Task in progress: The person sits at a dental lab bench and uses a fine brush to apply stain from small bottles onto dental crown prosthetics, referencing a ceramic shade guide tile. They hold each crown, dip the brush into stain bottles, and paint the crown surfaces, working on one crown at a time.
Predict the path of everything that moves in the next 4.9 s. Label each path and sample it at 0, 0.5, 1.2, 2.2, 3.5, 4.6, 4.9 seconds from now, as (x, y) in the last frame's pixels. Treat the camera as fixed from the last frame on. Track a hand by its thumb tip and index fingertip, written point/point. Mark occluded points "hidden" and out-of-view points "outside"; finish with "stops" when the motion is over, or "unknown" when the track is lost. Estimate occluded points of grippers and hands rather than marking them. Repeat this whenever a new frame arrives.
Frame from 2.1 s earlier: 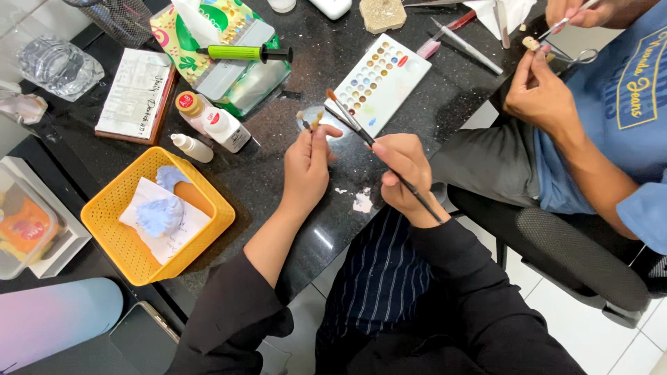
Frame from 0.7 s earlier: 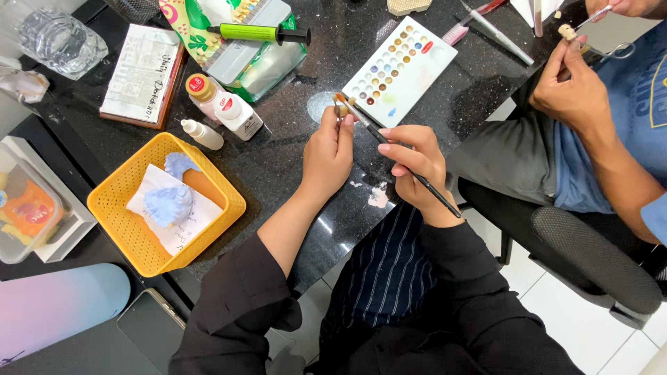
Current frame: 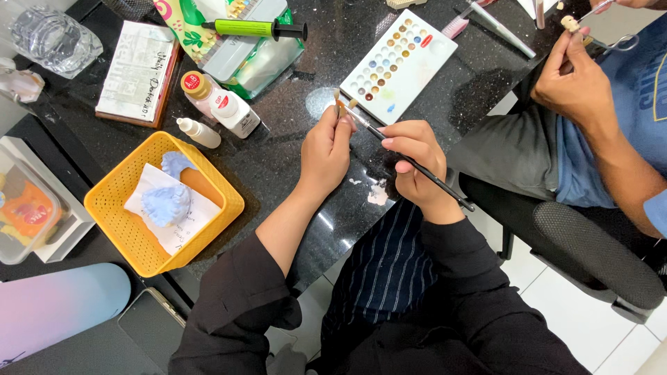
bunch of tooth shade tabs with crown: (343, 107) (336, 107) (333, 107) (334, 108) (334, 110) (330, 114) (330, 115)
right hand: (393, 163)/(390, 141) (386, 147)/(388, 139) (384, 150)/(386, 142) (386, 149)/(388, 140) (380, 165)/(382, 149) (383, 161)/(385, 147) (383, 166)/(384, 152)

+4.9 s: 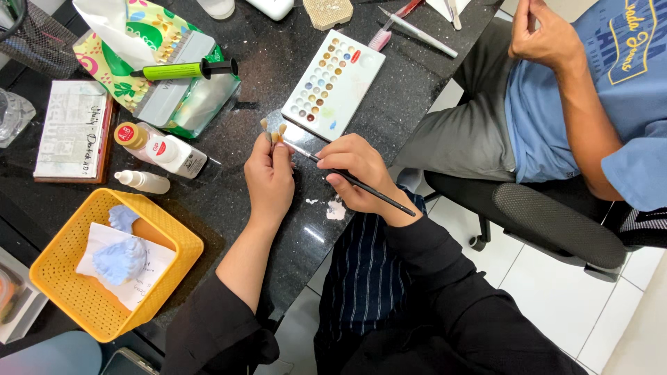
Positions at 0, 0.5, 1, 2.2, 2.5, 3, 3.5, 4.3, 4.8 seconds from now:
bunch of tooth shade tabs with crown: (272, 134) (274, 135) (285, 132) (281, 124) (279, 124) (264, 122) (263, 121) (265, 124) (265, 127)
left hand: (281, 141)/(288, 149) (284, 140)/(290, 142) (289, 141)/(291, 145) (283, 131)/(289, 121) (280, 133)/(273, 106) (267, 135)/(246, 99) (266, 134)/(244, 100) (266, 138)/(254, 105) (266, 139)/(259, 118)

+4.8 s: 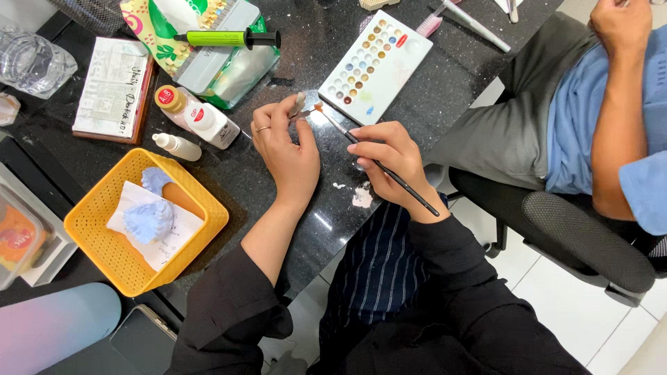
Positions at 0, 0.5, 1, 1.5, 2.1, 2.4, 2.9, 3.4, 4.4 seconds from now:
bunch of tooth shade tabs with crown: (301, 108) (311, 114) (310, 112) (303, 114) (295, 110) (296, 107) (282, 101) stops
left hand: (301, 121)/(297, 98) (309, 123)/(309, 103) (308, 124)/(307, 104) (303, 124)/(300, 104) (298, 121)/(295, 101) (298, 116)/(294, 101) (296, 107)/(293, 103) stops
right hand: (358, 155)/(355, 147) (352, 161)/(349, 151) (354, 160)/(352, 150) (355, 166)/(352, 155) (355, 161)/(352, 151) (355, 161)/(353, 150) (351, 167)/(348, 157) stops

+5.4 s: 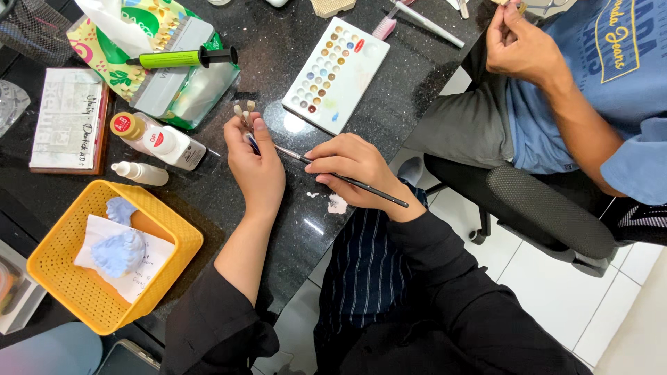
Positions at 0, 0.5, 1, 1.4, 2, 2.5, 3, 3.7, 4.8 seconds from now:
black-handled fine brush: (337, 174) (336, 174) (335, 174) (339, 172) (343, 157) (343, 155) (345, 154) (337, 161) (343, 159)
bunch of tooth shade tabs with crown: (245, 115) (245, 114) (244, 114) (245, 115) (271, 114) (270, 115) (271, 114) (265, 115) (277, 110)
left hand: (258, 121)/(253, 116) (258, 121)/(255, 116) (258, 122)/(255, 116) (259, 121)/(254, 115) (278, 122)/(266, 110) (277, 122)/(265, 111) (279, 124)/(268, 114) (272, 124)/(263, 114) (283, 120)/(289, 118)

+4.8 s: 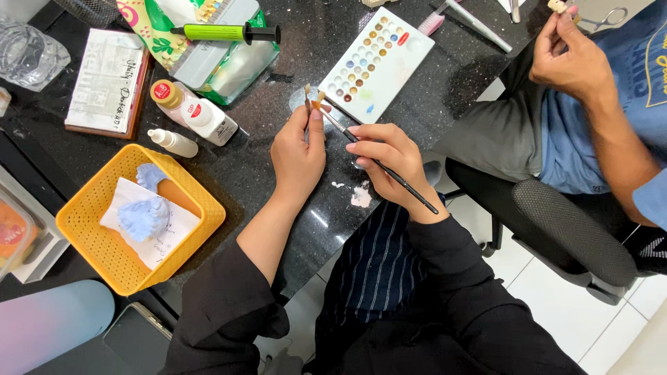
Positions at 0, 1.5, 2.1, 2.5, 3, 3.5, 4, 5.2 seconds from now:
black-handled fine brush: (374, 158) (376, 158) (376, 169) (378, 174) (379, 169) (380, 168) (377, 173) (376, 175)
bunch of tooth shade tabs with crown: (313, 101) (306, 99) (297, 97) (291, 97) (292, 96) (290, 96) (290, 99) (287, 101)
left hand: (317, 112)/(323, 110) (308, 110)/(322, 125) (301, 109)/(312, 128) (297, 108)/(309, 128) (297, 106)/(311, 124) (296, 107)/(309, 124) stops
right hand: (355, 156)/(353, 146) (355, 154)/(353, 144) (352, 163)/(351, 157) (351, 167)/(352, 165) (350, 174)/(349, 161) (354, 171)/(350, 158) (353, 174)/(350, 163) (349, 176)/(349, 165)

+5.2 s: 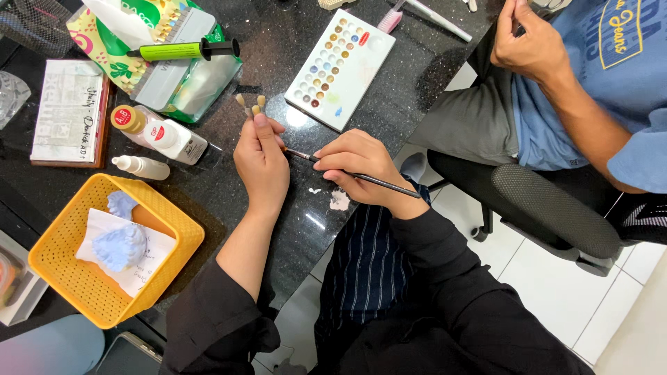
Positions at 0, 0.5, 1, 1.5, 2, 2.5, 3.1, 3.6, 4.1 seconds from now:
black-handled fine brush: (348, 172) (349, 172) (349, 173) (349, 173) (348, 173) (351, 172) (347, 158) (349, 159) (351, 163)
bunch of tooth shade tabs with crown: (252, 108) (252, 108) (252, 108) (252, 108) (252, 108) (255, 107) (269, 106) (277, 109) (283, 112)
left hand: (261, 118)/(279, 134) (262, 118)/(280, 133) (262, 119)/(280, 132) (262, 118)/(280, 133) (261, 119)/(279, 133) (263, 118)/(281, 133) (275, 117)/(288, 130) (279, 126)/(292, 137) (282, 129)/(294, 139)

